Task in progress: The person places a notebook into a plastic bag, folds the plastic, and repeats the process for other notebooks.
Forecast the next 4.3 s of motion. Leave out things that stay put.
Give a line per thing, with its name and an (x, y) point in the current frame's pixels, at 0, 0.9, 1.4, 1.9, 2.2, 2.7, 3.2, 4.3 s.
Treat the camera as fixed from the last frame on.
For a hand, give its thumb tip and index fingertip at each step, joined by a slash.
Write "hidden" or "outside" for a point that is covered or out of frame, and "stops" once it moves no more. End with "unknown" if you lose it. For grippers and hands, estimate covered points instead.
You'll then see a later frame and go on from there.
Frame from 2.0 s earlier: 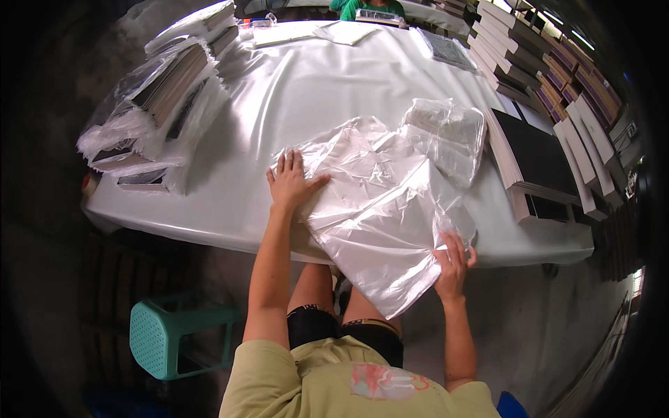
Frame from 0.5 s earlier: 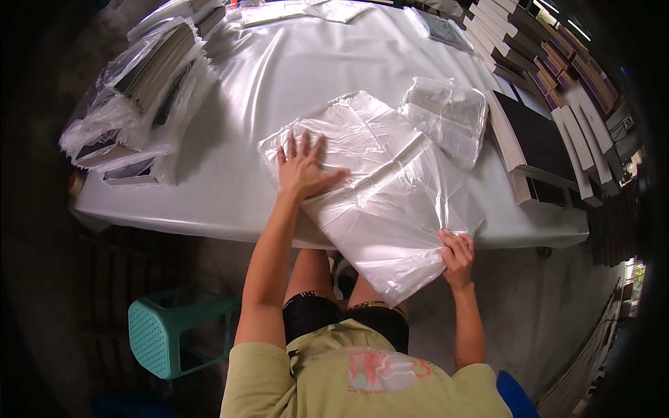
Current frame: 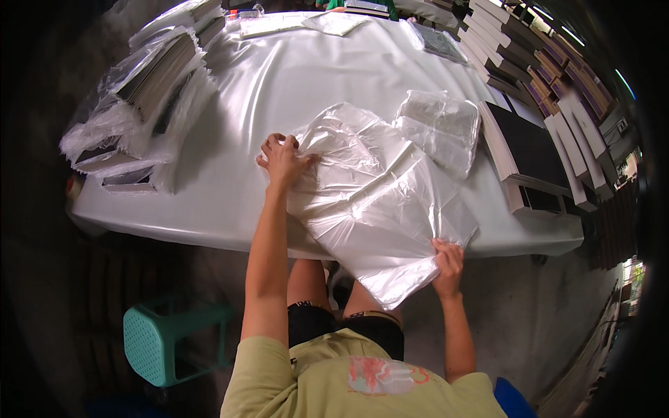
large pile of clear plastic bags: (374, 199) (367, 193) (372, 203) (373, 204) (378, 207) (379, 199) (378, 208) (311, 176)
left hand: (317, 160)/(295, 145) (418, 292)/(432, 276) (328, 147)/(314, 124) (324, 132)/(320, 129) (363, 131)/(360, 123) (462, 292)/(470, 280) (370, 223)/(364, 194) (235, 192)/(209, 167)
right hand: (436, 255)/(438, 259) (431, 255)/(432, 241) (435, 253)/(430, 243) (434, 253)/(429, 243) (432, 254)/(429, 244) (452, 261)/(467, 249) (447, 256)/(442, 246) (409, 137)/(396, 128)

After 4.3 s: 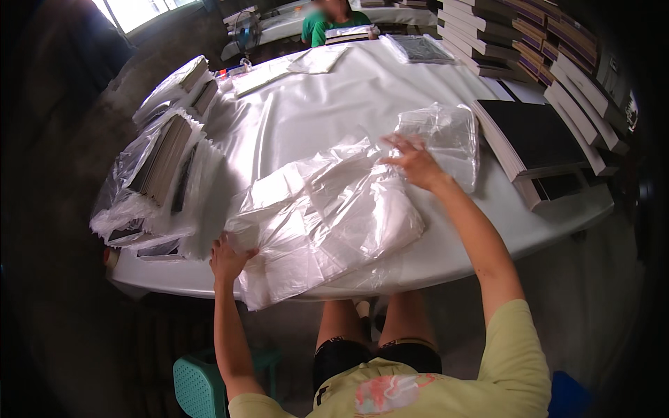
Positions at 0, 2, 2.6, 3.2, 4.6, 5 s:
large pile of clear plastic bags: (326, 222) (397, 190) stops
small folded bundle of plastic bags: (441, 140) (371, 190) (369, 191) (400, 137) (432, 131) (432, 131)
single clear plastic bag: hidden (238, 275) (216, 291) (282, 280) (304, 383) outside
left hand: (256, 252)/(229, 233) (210, 298)/(197, 292) (288, 259)/(264, 249) (344, 281)/(328, 252) (273, 304)/(250, 280) (350, 361)/(360, 326)
right hand: (409, 163)/(394, 157) (407, 172)/(410, 162) (396, 177)/(399, 161) (430, 137)/(430, 104) (367, 327)/(365, 310) (373, 366)/(379, 360)

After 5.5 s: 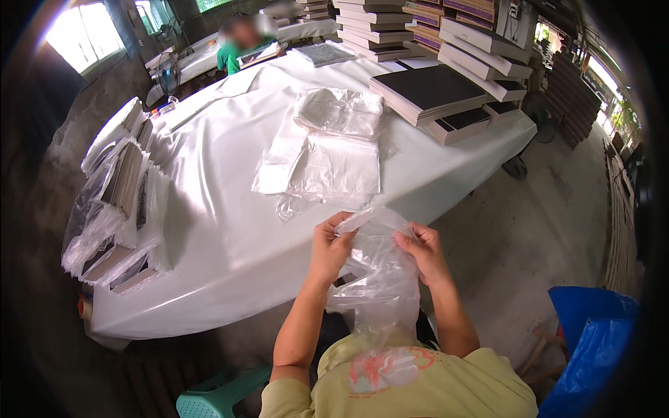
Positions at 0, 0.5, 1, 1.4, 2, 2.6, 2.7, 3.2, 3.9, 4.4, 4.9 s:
single clear plastic bag: (376, 272) (386, 261) (341, 266) (229, 365) (294, 308) stops
stack of black notebooks: (429, 91) (429, 91) (429, 91) (433, 92) (438, 132) (480, 162) (463, 156) (356, 266) (333, 229) (328, 228) (325, 231)
left hand: (358, 228)/(363, 220) (313, 256)/(307, 256) (268, 280)/(263, 273) outside (382, 202)/(350, 171) (423, 185)/(409, 147) (411, 202)/(395, 155) (298, 339)/(266, 292) (300, 251)/(278, 228) (308, 260)/(291, 250) (283, 267)/(244, 256)
right hand: (396, 238)/(393, 231) (439, 234)/(440, 222) (421, 127)/(412, 104) (425, 121)/(411, 103) (461, 183)/(467, 173) (589, 178)/(578, 120) (572, 173)/(577, 100) (488, 222)/(469, 86) (383, 202)/(381, 144) (368, 222)/(372, 190) (372, 224)/(379, 185)

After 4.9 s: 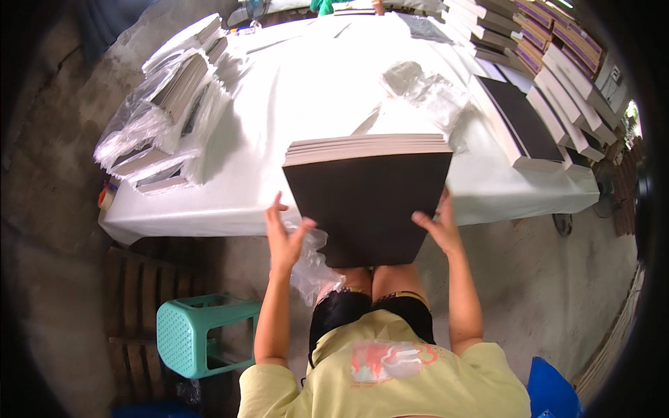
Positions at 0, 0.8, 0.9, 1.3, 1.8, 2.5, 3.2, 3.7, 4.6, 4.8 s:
single clear plastic bag: (311, 266) (372, 263) (361, 262) (369, 256) (396, 261) (397, 266) (341, 253) (354, 257) (385, 272) (380, 282)
left hand: (313, 220)/(279, 195) (331, 240)/(324, 242) (274, 229)/(267, 233) (383, 265)/(345, 197) (400, 237)/(393, 237) (390, 238)/(386, 246) (252, 204)/(265, 214) (247, 245)/(234, 239) (360, 289)/(365, 241) (339, 304)/(364, 256)
right hand: (415, 213)/(437, 178) (424, 209)/(422, 197) (447, 209)/(449, 194) (417, 226)/(420, 212) (423, 232)/(428, 205) (422, 226)/(424, 215) (403, 281)/(403, 260) (431, 242)/(435, 238) (397, 261)/(403, 208) (378, 271)/(335, 227)

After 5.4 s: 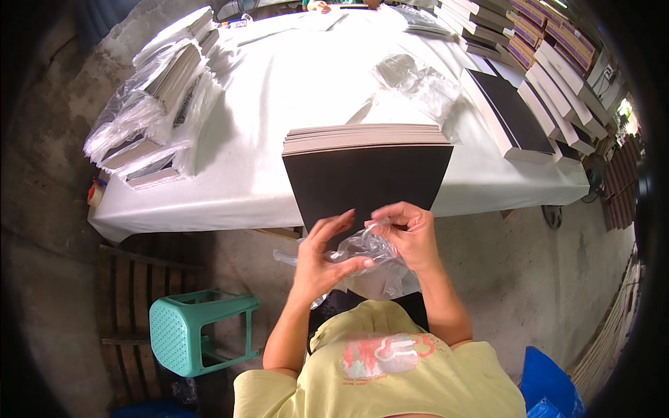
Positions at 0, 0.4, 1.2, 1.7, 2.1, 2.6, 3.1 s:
single clear plastic bag: (366, 261) (373, 265) (401, 281) (377, 265) (377, 262) (365, 212) (364, 212)
left hand: (370, 256)/(354, 219) (352, 223)/(355, 234) (338, 305)/(354, 276) (289, 297)/(311, 273) (306, 276)/(306, 256) (293, 211)/(287, 191) (307, 198)/(283, 155)
right hand: (375, 225)/(374, 212) (386, 222)/(387, 243) (498, 255)/(448, 249) (490, 201)/(437, 186) (448, 247)/(449, 228) (442, 195)/(462, 160) (439, 195)/(473, 154)

